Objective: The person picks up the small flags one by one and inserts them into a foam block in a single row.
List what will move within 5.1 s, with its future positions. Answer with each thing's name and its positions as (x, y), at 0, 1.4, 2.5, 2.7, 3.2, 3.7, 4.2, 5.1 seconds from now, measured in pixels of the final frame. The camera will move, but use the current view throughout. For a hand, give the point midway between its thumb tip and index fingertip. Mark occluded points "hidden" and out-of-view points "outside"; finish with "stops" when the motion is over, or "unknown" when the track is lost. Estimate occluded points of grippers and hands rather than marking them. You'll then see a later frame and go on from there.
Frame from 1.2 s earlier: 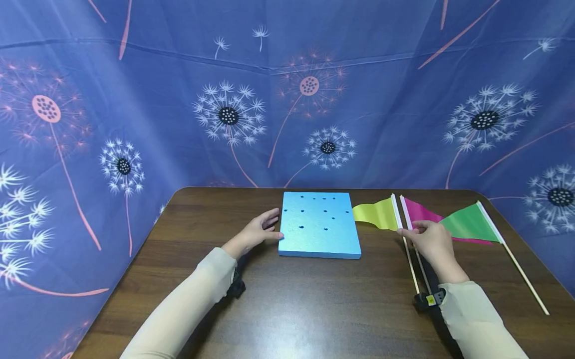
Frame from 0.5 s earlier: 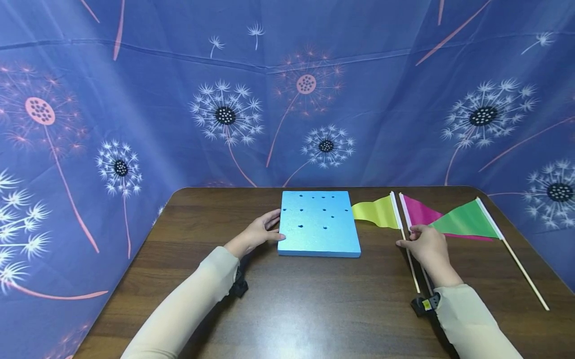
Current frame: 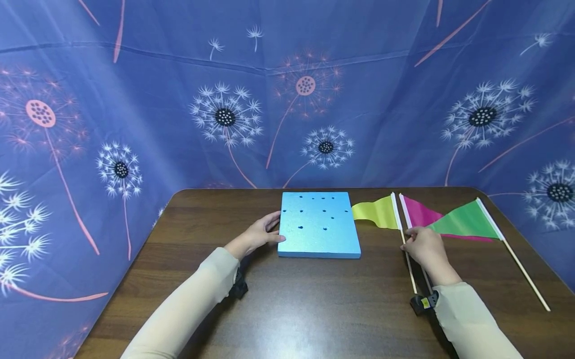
yellow pennant flag on a wooden stick: (385, 214) (389, 208) (394, 190) (392, 186) (388, 178) (390, 170) (389, 163) (373, 149)
right hand: (414, 243) (410, 250) (395, 224) (392, 221) (385, 212) (381, 202) (376, 194) (359, 181)

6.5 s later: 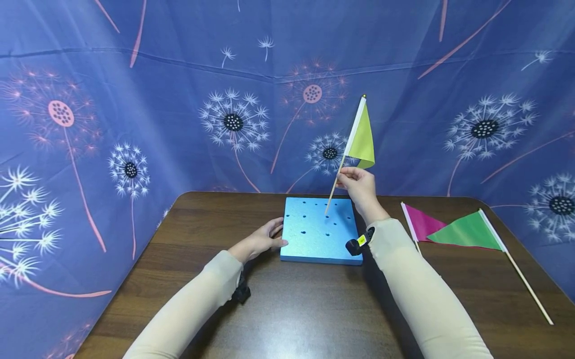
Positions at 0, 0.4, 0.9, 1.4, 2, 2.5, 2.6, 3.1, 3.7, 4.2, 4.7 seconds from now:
yellow pennant flag on a wooden stick: (358, 146) (353, 143) (341, 143) (333, 149) (326, 152) (321, 156) stops
right hand: (344, 173) (337, 171) (328, 172) (319, 178) (314, 182) (312, 186) (312, 187) (316, 187) (324, 188) (334, 189) (349, 196)

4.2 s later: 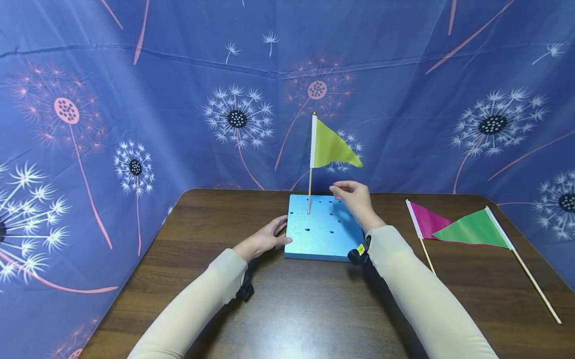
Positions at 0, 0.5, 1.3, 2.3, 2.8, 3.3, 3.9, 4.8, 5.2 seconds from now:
right hand: (339, 186) (354, 193) (370, 197) (386, 203) (392, 208) (398, 211) (408, 222) (430, 247) (434, 260)

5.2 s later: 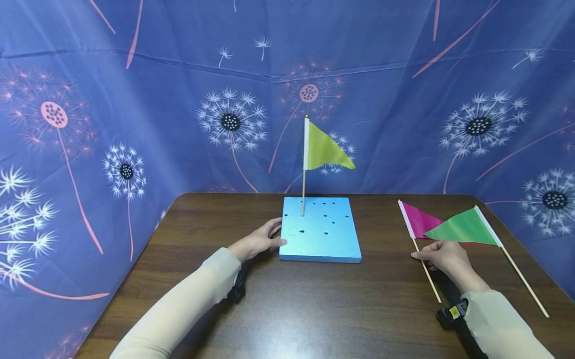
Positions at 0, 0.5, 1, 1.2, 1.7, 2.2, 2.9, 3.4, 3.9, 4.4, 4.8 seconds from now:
pink pennant flag on a wooden stick: (417, 221) (420, 222) (423, 222) (419, 222) (410, 201) (401, 188) (384, 175) (379, 171) (371, 164) (363, 159) (356, 155)
right hand: (426, 259) (429, 262) (428, 262) (425, 258) (419, 242) (409, 227) (396, 216) (390, 211) (379, 204) (372, 198) (364, 193)

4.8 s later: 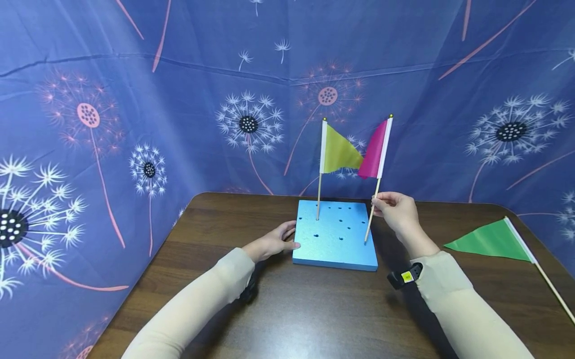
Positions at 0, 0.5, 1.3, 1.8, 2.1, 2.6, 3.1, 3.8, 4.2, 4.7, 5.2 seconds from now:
pink pennant flag on a wooden stick: (375, 160) (362, 156) (346, 151) (341, 153) stops
right hand: (382, 199) (369, 193) (353, 185) (351, 186) (351, 191) (353, 195) (363, 198) (385, 197) (401, 199) (413, 202) (423, 205)

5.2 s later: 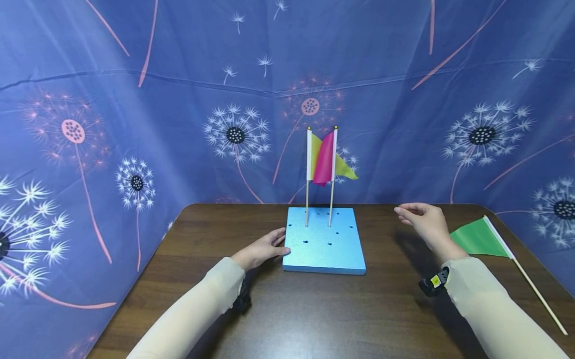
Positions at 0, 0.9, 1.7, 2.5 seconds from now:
right hand: (406, 208) (428, 212) (446, 221) (472, 233)

